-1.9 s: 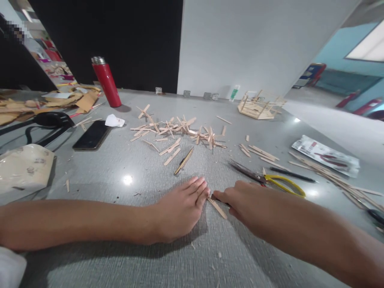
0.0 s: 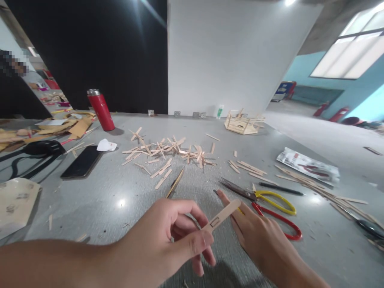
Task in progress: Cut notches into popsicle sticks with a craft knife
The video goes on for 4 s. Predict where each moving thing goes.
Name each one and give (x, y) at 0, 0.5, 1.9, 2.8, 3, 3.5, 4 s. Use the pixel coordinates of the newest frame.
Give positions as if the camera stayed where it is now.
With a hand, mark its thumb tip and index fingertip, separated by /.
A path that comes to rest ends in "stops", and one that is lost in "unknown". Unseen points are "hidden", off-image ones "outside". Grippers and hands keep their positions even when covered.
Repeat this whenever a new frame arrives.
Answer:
notched popsicle stick: (220, 218) (220, 217) (218, 201) (209, 216) (185, 177) (198, 196) (200, 206)
yellow craft knife: (240, 211) (239, 210) (228, 205) stops
scissors with red and yellow handles: (261, 202) (261, 202) hidden (283, 196) (286, 197) (279, 198) (279, 198)
left hand: (219, 239)/(211, 239) (219, 230)/(213, 245) (218, 218)/(208, 237) (207, 221)/(202, 241) (189, 188)/(188, 206) (196, 203)/(195, 225) (199, 216)/(202, 235)

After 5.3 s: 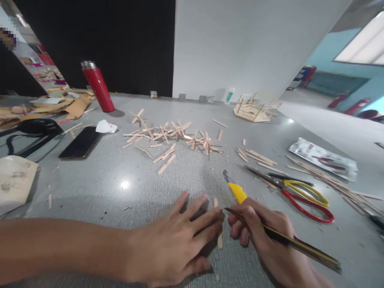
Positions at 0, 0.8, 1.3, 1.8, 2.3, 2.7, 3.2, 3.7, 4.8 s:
notched popsicle stick: (218, 223) (217, 216) (220, 222) (220, 222) (220, 221) (219, 221) (210, 217) (215, 221) (213, 223)
gold metal tweezers: (282, 238) (257, 235) (257, 237) (257, 237) (258, 245) (260, 264) (269, 238) (288, 247) (286, 229)
left hand: (216, 268)/(226, 224) (215, 265)/(229, 221) (209, 238)/(216, 209) (209, 241)/(216, 208) (212, 246)/(214, 205) (211, 246)/(213, 204) (202, 217)/(210, 214) (208, 216)/(208, 229) (211, 214)/(207, 232)
right hand: (237, 205)/(230, 219) (221, 206)/(232, 226) (219, 206)/(230, 228) (220, 205)/(229, 228) (220, 209)/(234, 227) (221, 214)/(235, 231) (215, 217)/(220, 225) (217, 225)/(217, 225) (222, 217)/(219, 223)

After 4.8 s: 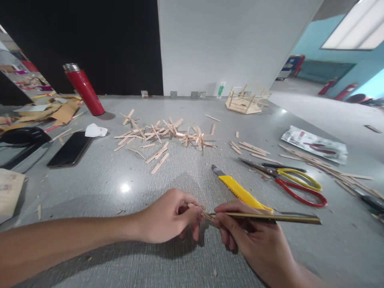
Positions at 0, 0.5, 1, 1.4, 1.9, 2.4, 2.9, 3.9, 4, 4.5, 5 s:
notched popsicle stick: (208, 218) (205, 223) (203, 225) (201, 224) (203, 226) (204, 224) (209, 215) (211, 214) (210, 214) (210, 216) (203, 210)
gold metal tweezers: (265, 217) (265, 247) (265, 248) (259, 248) (264, 248) (255, 247) (271, 200) (238, 186) (238, 186) (238, 204) (227, 226)
left hand: (206, 208)/(202, 227) (205, 217)/(192, 230) (201, 218)/(190, 233) (199, 218)/(188, 232) (196, 218)/(188, 233) (199, 217)/(190, 232) (200, 205)/(195, 217) (206, 206)/(195, 216) (205, 205)/(195, 216) (203, 204)/(194, 217) (199, 204)/(191, 219)
right hand: (216, 210)/(214, 217) (210, 223)/(217, 238) (209, 223)/(217, 239) (208, 228)/(220, 243) (204, 222)/(218, 237) (210, 238)/(213, 238) (259, 199)/(237, 167) (238, 189)/(230, 200) (237, 190)/(228, 199) (232, 206)/(228, 214) (231, 229)/(207, 208)

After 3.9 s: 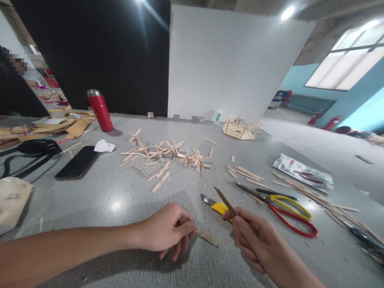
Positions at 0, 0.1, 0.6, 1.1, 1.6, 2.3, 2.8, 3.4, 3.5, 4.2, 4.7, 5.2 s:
notched popsicle stick: (206, 237) (206, 236) (205, 238) (198, 232) (200, 234) (200, 234) (199, 233) (199, 231) (200, 232) (201, 231) (199, 231) (197, 229)
gold metal tweezers: (231, 210) (231, 210) (231, 227) (221, 251) (208, 239) (232, 247) (253, 255) (246, 250) (245, 249) (236, 244) (236, 248) (238, 251)
left hand: (202, 228)/(191, 238) (201, 227)/(191, 238) (199, 226)/(190, 239) (195, 225)/(187, 241) (197, 228)/(188, 242) (197, 230)/(182, 247) (196, 230)/(182, 247) (197, 225)/(186, 243) stops
right hand: (231, 212)/(224, 223) (230, 213)/(222, 222) (225, 229)/(222, 238) (225, 254)/(202, 230) (236, 259)/(205, 229) (231, 262)/(208, 230) (228, 255)/(206, 228) (233, 253)/(208, 226) (235, 254)/(208, 228) (230, 246)/(206, 224) (226, 247)/(204, 227) (224, 251)/(205, 226)

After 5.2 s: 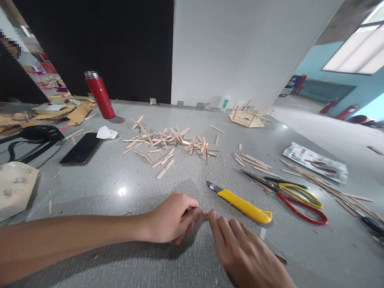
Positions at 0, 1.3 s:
gold metal tweezers: (247, 238) (243, 224)
right hand: (233, 237)/(213, 213) (223, 223)/(214, 208)

